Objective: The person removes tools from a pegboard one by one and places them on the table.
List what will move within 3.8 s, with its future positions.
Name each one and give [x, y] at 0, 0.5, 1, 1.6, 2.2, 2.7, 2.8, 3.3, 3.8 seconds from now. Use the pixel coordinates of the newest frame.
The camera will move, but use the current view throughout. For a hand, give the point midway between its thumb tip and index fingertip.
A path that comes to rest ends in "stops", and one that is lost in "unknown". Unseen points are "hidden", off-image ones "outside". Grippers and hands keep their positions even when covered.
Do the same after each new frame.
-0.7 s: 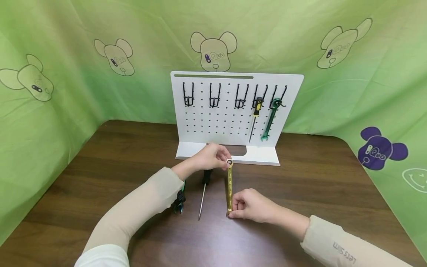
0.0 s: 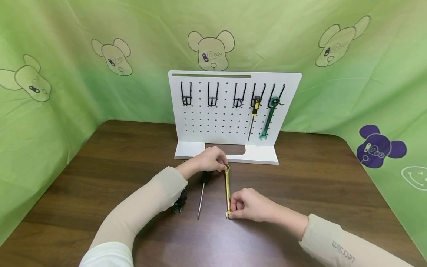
left hand: [238, 167] [236, 163] [238, 143] [247, 118] [260, 112] [263, 112] [264, 113] [267, 113] [268, 115]
right hand: [244, 216] [245, 214] [260, 180] [267, 149] [261, 140] [257, 141] stops

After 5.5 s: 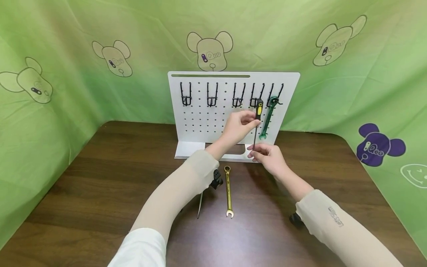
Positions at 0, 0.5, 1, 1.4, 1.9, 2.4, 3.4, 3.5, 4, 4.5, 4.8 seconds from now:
slim yellow and black screwdriver: [257, 124] [257, 124] [259, 125] [260, 125] [261, 125] [261, 126] [260, 136] [261, 139] [260, 146] [256, 155] [253, 160]
left hand: [270, 119] [271, 119] [272, 119] [272, 119] [274, 119] [274, 119] [271, 128] [272, 130] [269, 134] [265, 139] [263, 141]
right hand: [261, 151] [262, 152] [264, 153] [265, 155] [266, 155] [266, 156] [269, 168] [270, 170] [271, 179] [267, 189] [265, 194]

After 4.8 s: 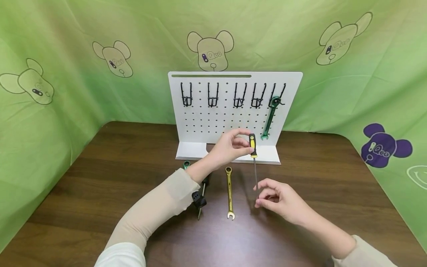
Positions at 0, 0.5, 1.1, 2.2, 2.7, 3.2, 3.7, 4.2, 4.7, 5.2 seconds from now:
slim yellow and black screwdriver: [254, 161] [254, 170] [252, 176] [249, 183] [249, 187] stops
left hand: [264, 142] [265, 150] [264, 157] [259, 163] [259, 163] [256, 156] [262, 137] [275, 117] [278, 109] [281, 110]
right hand: [266, 196] [266, 206] [266, 210] [264, 213] [265, 214] [277, 192] [289, 158] [284, 143] [279, 139] [278, 140]

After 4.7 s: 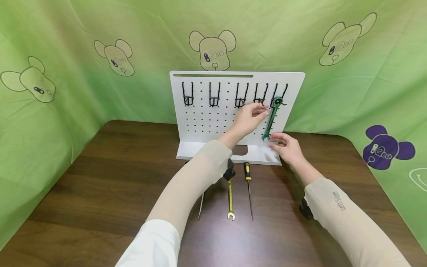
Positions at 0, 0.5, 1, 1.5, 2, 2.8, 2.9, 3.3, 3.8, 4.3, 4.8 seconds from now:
large green combination wrench: [272, 119] [271, 120] [273, 124] [274, 125] [275, 125] [277, 127] [277, 127] [279, 130] [282, 132] [290, 132] [293, 147]
left hand: [280, 109] [283, 111] [286, 113] [285, 116] [287, 115] [288, 117] [289, 117] [291, 120] [294, 121] [301, 122] [305, 136]
right hand: [280, 139] [279, 141] [281, 145] [282, 148] [284, 148] [287, 151] [287, 151] [288, 153] [291, 156] [298, 159] [301, 175]

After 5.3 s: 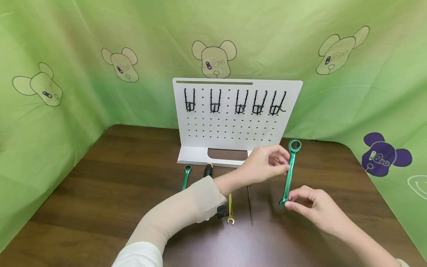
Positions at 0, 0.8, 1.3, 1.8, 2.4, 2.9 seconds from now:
large green combination wrench: [290, 174] [273, 191] [272, 197] [269, 200] stops
left hand: [300, 165] [281, 176] [280, 183] [277, 185] [276, 186] [278, 189]
right hand: [297, 204] [286, 220] [286, 226] stops

